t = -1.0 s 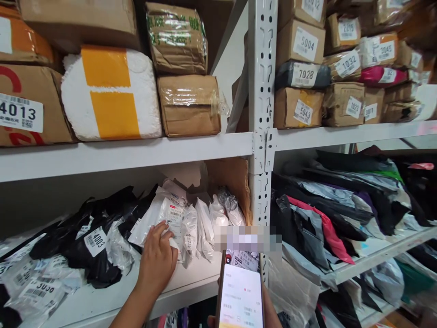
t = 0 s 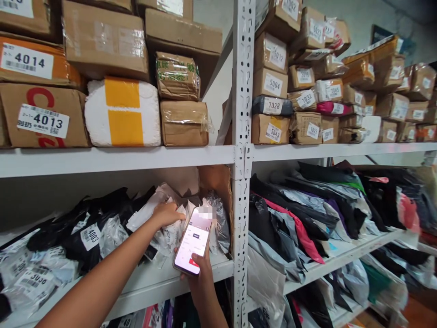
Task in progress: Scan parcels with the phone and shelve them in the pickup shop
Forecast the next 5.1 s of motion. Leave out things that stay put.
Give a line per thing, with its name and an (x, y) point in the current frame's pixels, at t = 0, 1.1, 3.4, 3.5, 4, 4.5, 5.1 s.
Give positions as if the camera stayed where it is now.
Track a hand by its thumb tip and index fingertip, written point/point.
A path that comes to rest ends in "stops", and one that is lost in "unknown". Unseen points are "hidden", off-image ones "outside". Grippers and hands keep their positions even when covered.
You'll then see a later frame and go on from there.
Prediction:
smartphone: (193, 241) (171, 273) hidden (233, 281) (201, 259) (197, 252) (196, 256)
small white plastic mailer: hidden (173, 211) (175, 221) (178, 221) (175, 237) (178, 231) (181, 225)
left hand: (183, 216)/(177, 216) (159, 240)/(160, 225) (176, 225)/(177, 215) (176, 223)/(180, 215) (186, 217)/(186, 213) unknown
right hand: (192, 253)/(201, 233) (190, 268)/(181, 244) unknown

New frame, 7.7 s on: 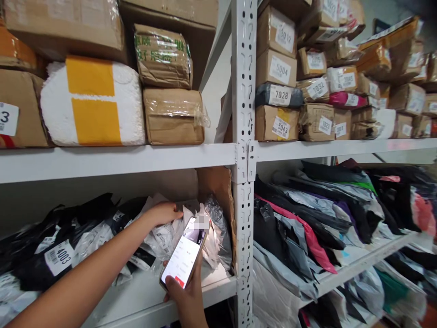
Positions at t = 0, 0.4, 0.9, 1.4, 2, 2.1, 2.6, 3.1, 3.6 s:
smartphone: (185, 254) (185, 254) (180, 277) (171, 264) (171, 262) (170, 263) (171, 264) (169, 264) (168, 267)
white mailer with barcode label: (179, 228) (171, 227) (168, 223) (168, 214) stops
left hand: (182, 210)/(175, 217) (165, 222)/(167, 225) (156, 231)/(155, 238) (162, 234)/(156, 241) (163, 234)/(156, 241) (163, 234)/(156, 241) (156, 233)/(155, 240) (161, 233)/(156, 240) (163, 233)/(155, 239)
right hand: (168, 273)/(197, 247) (169, 272)/(196, 244) (187, 279)/(185, 250) (182, 257)/(180, 239) (183, 255)/(180, 238) (183, 256)/(180, 238) (184, 256)/(181, 237) (182, 257)/(178, 236) (180, 257)/(178, 236)

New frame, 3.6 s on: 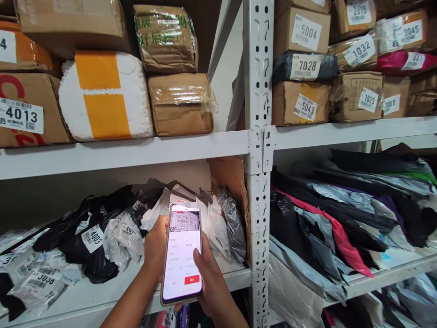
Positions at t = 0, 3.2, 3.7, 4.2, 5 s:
smartphone: (182, 255) hidden hidden hidden (212, 244)
white mailer with barcode label: (180, 204) hidden hidden (186, 222) (182, 230)

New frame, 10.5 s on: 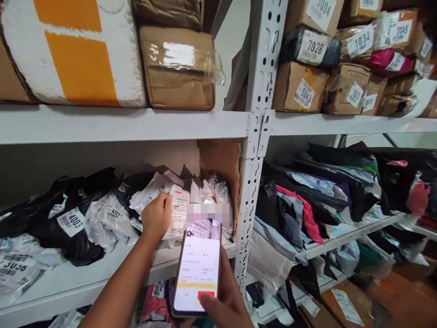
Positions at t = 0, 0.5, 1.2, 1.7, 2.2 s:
smartphone: (199, 267) (211, 267) (227, 267) (214, 229) (213, 252)
white mailer with red logo and printed label: (176, 211) (177, 213) (180, 213) (177, 215) (171, 224)
left hand: (169, 196)/(169, 203) (168, 197)/(167, 204) (189, 194)/(190, 195) (191, 193)/(191, 196) (178, 200)/(177, 205)

